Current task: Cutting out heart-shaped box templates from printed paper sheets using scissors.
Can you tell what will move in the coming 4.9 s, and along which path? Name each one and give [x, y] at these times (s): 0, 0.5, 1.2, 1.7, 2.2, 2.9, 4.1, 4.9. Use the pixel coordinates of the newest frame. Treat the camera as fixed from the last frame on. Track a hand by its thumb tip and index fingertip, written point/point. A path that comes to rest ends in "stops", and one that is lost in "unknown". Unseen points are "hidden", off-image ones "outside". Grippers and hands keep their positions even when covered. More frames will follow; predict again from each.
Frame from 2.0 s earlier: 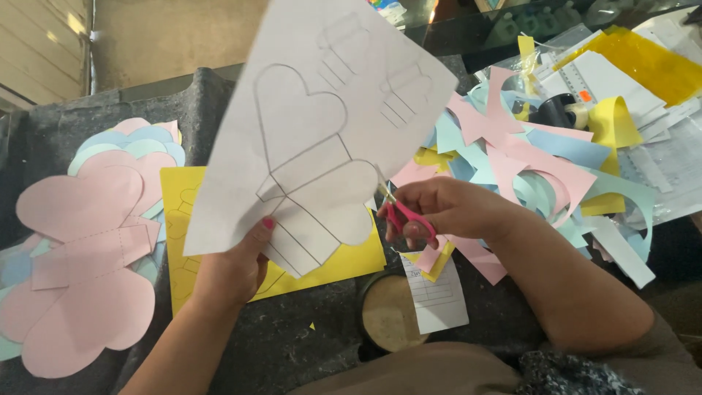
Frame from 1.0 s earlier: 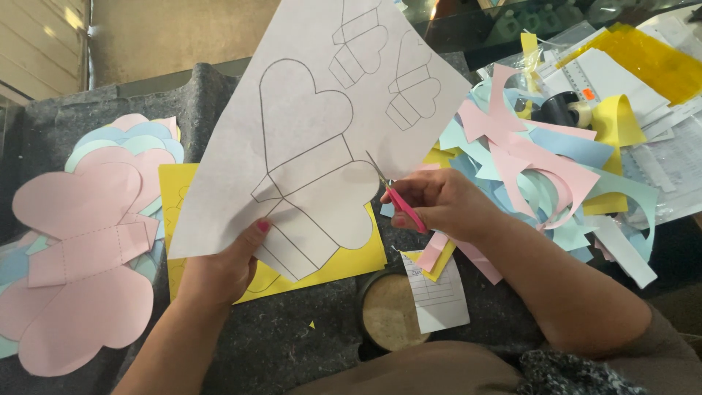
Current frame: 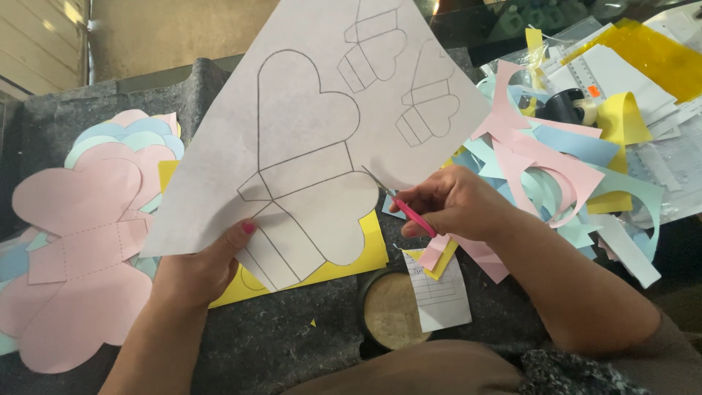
white sheet with printed heart box templates: [324, 143] [326, 152] [330, 169] [331, 177] [330, 174] [333, 170] [343, 165] [339, 160]
small pink-handled scissors: [401, 204] [403, 212] [406, 222] [405, 227] [403, 226] [405, 230] [402, 221] [400, 217]
left hand: [248, 230]/[242, 211] [232, 238]/[226, 213] [233, 243]/[221, 206] [230, 248]/[217, 203] [227, 248]/[210, 204] [234, 241]/[227, 214] [274, 246]/[271, 228] [281, 251]/[275, 235]
right hand: [407, 233]/[398, 205] [416, 244]/[406, 214] [422, 245]/[412, 234] [426, 249]/[409, 229] [432, 246]/[415, 223] [425, 253]/[405, 230] [397, 243]/[380, 224] [392, 230]/[382, 210]

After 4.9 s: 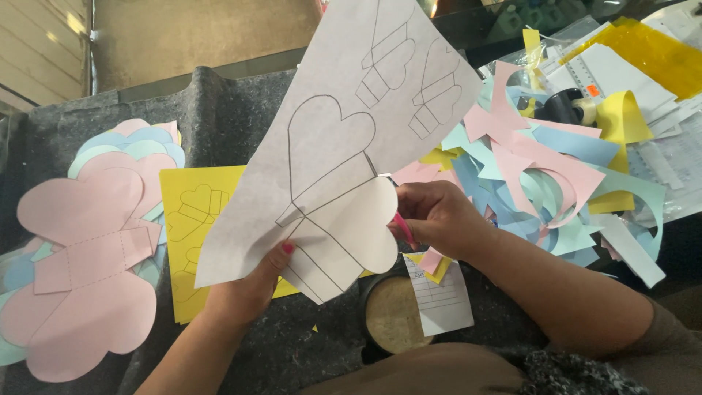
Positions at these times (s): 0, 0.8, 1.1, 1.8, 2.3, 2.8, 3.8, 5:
white sheet with printed heart box templates: [338, 162] [336, 161] [331, 157] [331, 158] [386, 190] [282, 232] [290, 198] [297, 201]
small pink-handled scissors: [399, 219] [403, 225] [405, 228] [407, 228] [414, 218] hidden hidden hidden
left hand: [281, 254]/[275, 238] [291, 252]/[271, 231] [294, 252]/[270, 231] [300, 252]/[280, 242] [158, 342]/[225, 220] [224, 263]/[229, 237] [238, 216]/[246, 211] [261, 229]/[258, 214]
right hand: [391, 232]/[381, 212] [400, 226]/[387, 209] [401, 227]/[391, 214] [401, 233]/[383, 208] [421, 219]/[408, 193] [404, 227]/[388, 204] [362, 230]/[345, 211] [368, 234]/[348, 221]

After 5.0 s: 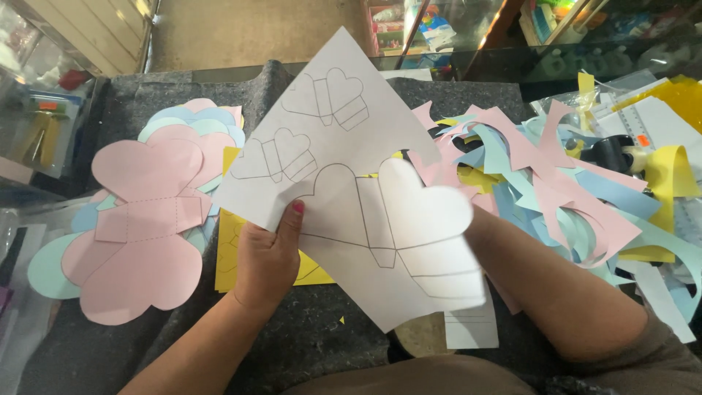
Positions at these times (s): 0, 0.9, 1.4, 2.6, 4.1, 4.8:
white sheet with printed heart box templates: [342, 192] [358, 195] [354, 194] [362, 215] [366, 234] [358, 159]
small pink-handled scissors: hidden [393, 220] [392, 221] [377, 195] [403, 218] [414, 161]
left hand: [307, 213]/[303, 199] [323, 236]/[320, 221] [321, 236]/[319, 231] [309, 235]/[302, 233] [309, 242]/[297, 227] [329, 240]/[322, 229]
right hand: [403, 235]/[384, 219] [389, 255]/[374, 217] [390, 262]/[376, 220] [422, 235]/[402, 211] [431, 231]/[411, 220] [430, 200]/[420, 175]

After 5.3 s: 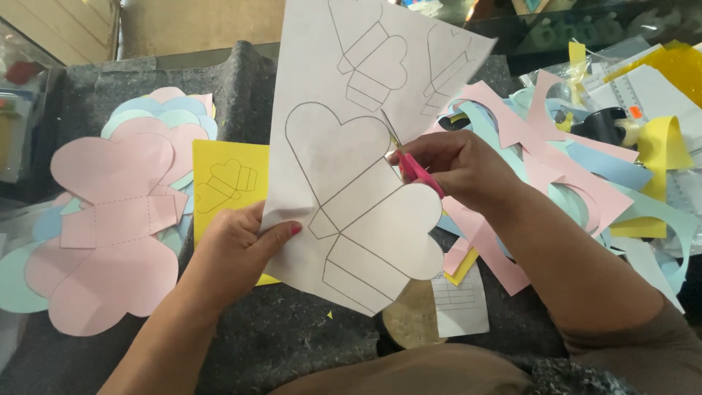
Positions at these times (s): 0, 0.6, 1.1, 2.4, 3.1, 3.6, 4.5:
white sheet with printed heart box templates: [351, 162] [353, 164] [345, 170] [344, 203] [344, 222] [345, 230] [338, 245]
small pink-handled scissors: [406, 157] [405, 156] [408, 161] [420, 179] [425, 199] [410, 202] [414, 208]
left hand: [295, 229]/[298, 220] [287, 230]/[288, 220] [281, 235]/[280, 219] [263, 248]/[267, 240] [270, 258]/[269, 238] [274, 267]/[273, 245] [263, 273]/[270, 253]
right hand: [415, 188]/[399, 163] [417, 189]/[401, 162] [417, 191]/[403, 165] [434, 207]/[420, 184] [445, 228]/[420, 207] [430, 235]/[401, 207] [442, 231]/[417, 214]

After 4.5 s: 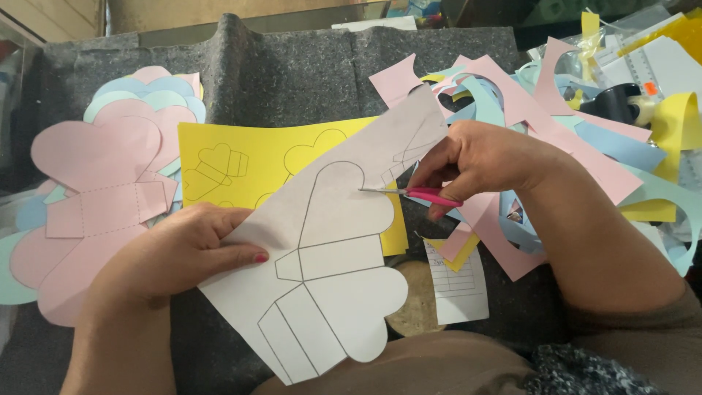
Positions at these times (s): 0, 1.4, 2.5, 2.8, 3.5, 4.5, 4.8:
white sheet with printed heart box templates: [335, 230] [340, 199] [307, 201] [341, 216] [348, 222] [349, 232] [346, 235]
small pink-handled scissors: [412, 192] [409, 201] [369, 205] [386, 211] [342, 162] [341, 176] [338, 180]
left hand: [257, 260]/[265, 240] [272, 234]/[281, 229] [280, 170]/[286, 169] [310, 192]/[316, 190] [315, 203]/[320, 190] [319, 196]/[324, 191] [319, 200]/[325, 194]
right hand: [442, 216]/[416, 199] [401, 217]/[375, 202] [383, 221]/[364, 224] [370, 217]/[348, 217] [365, 217]/[350, 205] [369, 231]/[344, 206] [371, 236]/[341, 208]

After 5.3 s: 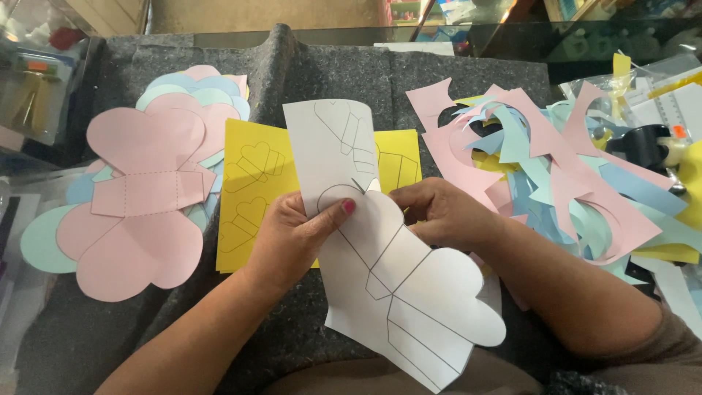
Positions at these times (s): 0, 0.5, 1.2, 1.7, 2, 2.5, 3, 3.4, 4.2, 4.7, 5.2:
white sheet with printed heart box templates: [373, 244] [374, 243] [377, 239] [379, 229] [380, 223] [371, 227] [367, 230] [367, 242] [354, 253] [347, 232] [381, 113]
small pink-handled scissors: [366, 189] [367, 191] [368, 191] [372, 175] [430, 209] [430, 212] [431, 211] [412, 204] [413, 212] [420, 184] [462, 121]
left hand: [352, 206]/[354, 201] [354, 209]/[356, 201] [331, 204]/[294, 155] [342, 192]/[345, 132] [348, 190]/[353, 125] [350, 193]/[364, 132] [352, 198]/[368, 136] [359, 212]/[383, 155] [358, 227]/[387, 180] [294, 187]/[349, 101] [275, 202]/[338, 98]
right hand: [394, 244]/[370, 213] [401, 232]/[380, 209] [409, 229]/[390, 207] [416, 220]/[397, 202] [422, 218]/[401, 196] [431, 218]/[405, 194] [430, 220]/[405, 193] [427, 232]/[405, 200] [431, 243]/[413, 217] [430, 213]/[414, 184] [447, 155]/[451, 128]

